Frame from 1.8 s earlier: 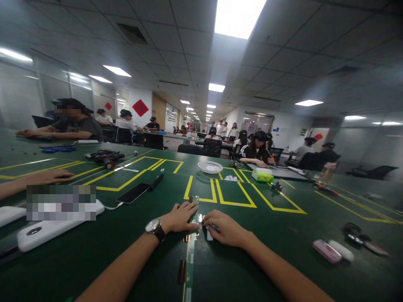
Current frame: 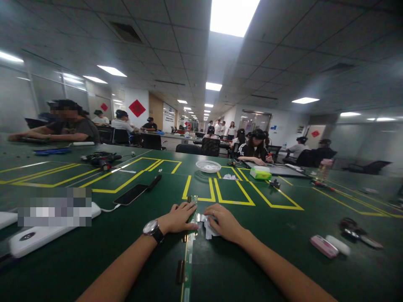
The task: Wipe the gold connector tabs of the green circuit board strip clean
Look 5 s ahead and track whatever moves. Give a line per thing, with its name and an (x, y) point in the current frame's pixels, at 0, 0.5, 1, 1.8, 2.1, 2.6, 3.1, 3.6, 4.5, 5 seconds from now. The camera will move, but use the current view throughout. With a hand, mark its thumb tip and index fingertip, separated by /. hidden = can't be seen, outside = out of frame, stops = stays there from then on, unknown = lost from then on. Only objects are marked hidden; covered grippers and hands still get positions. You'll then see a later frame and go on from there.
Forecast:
green circuit board strip: hidden hidden (189, 244) (202, 217) (224, 197) (224, 198) (224, 198) (224, 198) (194, 241) (190, 244)
white ribbon cable with blue tip: (208, 227) (207, 230) (209, 230) (233, 224) (240, 216) (239, 217) (239, 217) (239, 217) (239, 217) (236, 231)
right hand: (210, 220)/(203, 218) (208, 223)/(199, 221) (209, 223)/(199, 224) (228, 209)/(221, 207) (242, 203)/(240, 200) (241, 203)/(239, 200) (240, 204)/(239, 199) (236, 205)/(239, 198) (210, 239)/(197, 225) (227, 211)/(225, 213)

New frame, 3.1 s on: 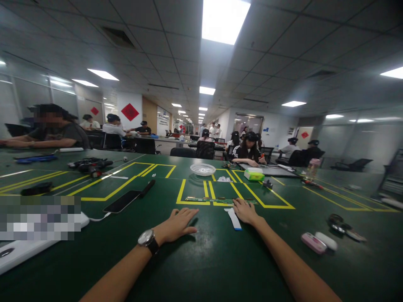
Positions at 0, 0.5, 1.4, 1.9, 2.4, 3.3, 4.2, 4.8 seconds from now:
green circuit board strip: (218, 200) (218, 200) (188, 246) (185, 249) (184, 250) (188, 248) (191, 243) (193, 240)
white ribbon cable with blue tip: (234, 218) (234, 218) (234, 218) (229, 233) (210, 229) (205, 234) (206, 233) (216, 228)
right hand: (234, 205)/(232, 200) (230, 207)/(233, 199) (203, 243)/(191, 229) (221, 213)/(219, 215) (208, 224)/(202, 222) (202, 223)/(201, 221) (201, 223)/(198, 223) (212, 217)/(203, 215)

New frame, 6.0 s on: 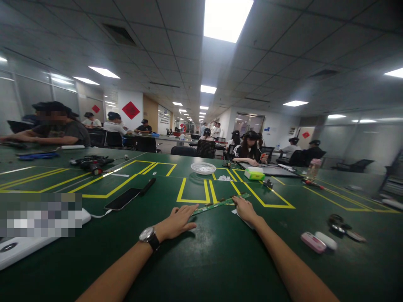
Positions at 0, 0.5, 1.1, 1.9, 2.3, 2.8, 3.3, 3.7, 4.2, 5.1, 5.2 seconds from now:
green circuit board strip: (219, 204) (216, 205) (184, 243) (186, 246) (186, 245) (186, 245) (186, 245) (186, 242) (191, 235) (219, 203) (214, 208)
white ribbon cable with blue tip: (238, 215) (235, 214) (243, 218) (201, 232) (202, 231) (203, 231) (204, 231) (205, 233) (212, 226) (241, 217) (242, 219)
right hand: (239, 205)/(232, 198) (237, 204)/(231, 202) (203, 229)/(190, 224) (201, 225)/(195, 220) (201, 225)/(193, 218) (201, 224)/(193, 218) (201, 223)/(191, 218) (203, 224)/(194, 223) (212, 217)/(201, 215) (238, 205)/(233, 200) (237, 204)/(232, 202)

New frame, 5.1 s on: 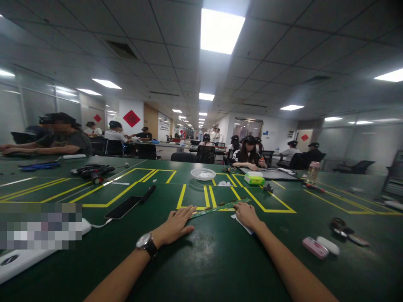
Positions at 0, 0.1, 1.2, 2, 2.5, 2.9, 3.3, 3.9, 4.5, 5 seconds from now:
green circuit board strip: (219, 209) (214, 215) (187, 258) hidden hidden hidden hidden (185, 261) (185, 259) (186, 257)
white ribbon cable with blue tip: (241, 223) (242, 225) (216, 223) (202, 241) (203, 241) (204, 241) (203, 241) (203, 241) (202, 241) (205, 240)
left hand: (194, 226)/(197, 207) (194, 225)/(198, 208) (195, 234)/(194, 215) unknown
right hand: (238, 210)/(233, 206) (237, 210)/(231, 208) (219, 219)/(215, 217) (205, 239)/(196, 235) (204, 240)/(196, 235) (204, 240)/(196, 236) (204, 238)/(196, 235) (204, 236)/(196, 234) (204, 234)/(193, 231) (205, 230)/(193, 228)

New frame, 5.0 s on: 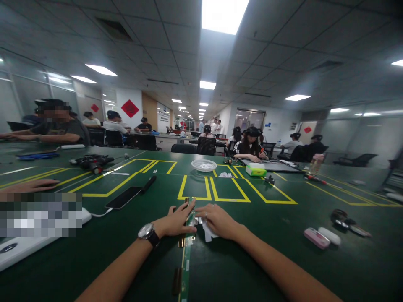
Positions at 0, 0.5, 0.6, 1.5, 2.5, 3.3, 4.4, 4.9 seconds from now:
green circuit board strip: (187, 247) (197, 226) (211, 207) (220, 197) (188, 245) stops
white ribbon cable with blue tip: (207, 231) (220, 218) (235, 217) (243, 215) hidden (203, 229) stops
left hand: (195, 232)/(197, 201) (196, 216)/(197, 195) (196, 218)/(198, 196) (198, 226)/(202, 204) (196, 227)/(198, 208) (195, 224)/(196, 207) stops
right hand: (207, 221)/(194, 218) (222, 210)/(213, 208) (232, 205)/(226, 203) (240, 203)/(234, 196) (229, 201)/(228, 202) (204, 224)/(197, 220) stops

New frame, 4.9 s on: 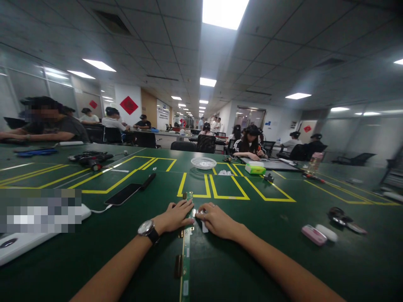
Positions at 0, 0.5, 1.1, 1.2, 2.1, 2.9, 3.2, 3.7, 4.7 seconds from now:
green circuit board strip: (186, 240) (187, 240) (186, 238) (186, 238) (226, 196) (227, 197) (192, 224) (187, 236) (191, 240)
white ribbon cable with blue tip: (204, 226) (201, 226) (206, 227) (207, 227) (241, 204) (251, 212) (260, 216) (260, 216) (208, 227)
left hand: (194, 221)/(196, 206) (194, 220)/(196, 205) (192, 220)/(196, 199) (193, 220)/(197, 199) (195, 214)/(197, 194) (196, 214)/(200, 197) (194, 213)/(199, 196) (193, 222)/(196, 206) (194, 222)/(197, 207)
right hand: (204, 221)/(195, 218) (206, 219)/(192, 217) (206, 217)/(191, 217) (205, 216)/(192, 217) (245, 198)/(242, 195) (244, 197)/(242, 199) (223, 210)/(213, 205) (231, 198)/(227, 198) (206, 216)/(203, 214)

